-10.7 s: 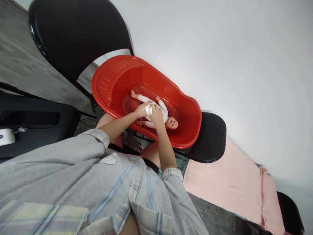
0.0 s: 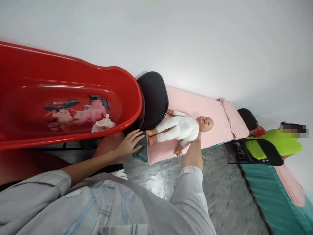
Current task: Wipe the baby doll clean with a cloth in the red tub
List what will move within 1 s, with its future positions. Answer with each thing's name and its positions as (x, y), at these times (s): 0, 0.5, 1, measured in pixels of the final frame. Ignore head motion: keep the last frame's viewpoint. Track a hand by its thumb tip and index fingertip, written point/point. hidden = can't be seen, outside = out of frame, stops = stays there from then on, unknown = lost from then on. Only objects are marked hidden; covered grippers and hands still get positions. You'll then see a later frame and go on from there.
left hand: (141, 145)/(144, 138) (62, 167)/(65, 167) (20, 191)/(22, 191)

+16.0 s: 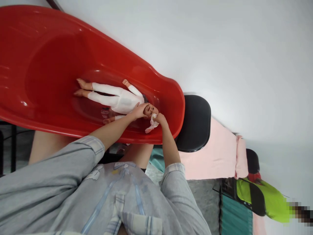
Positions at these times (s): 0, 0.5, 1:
small white cloth: (153, 122) (156, 115) (158, 108)

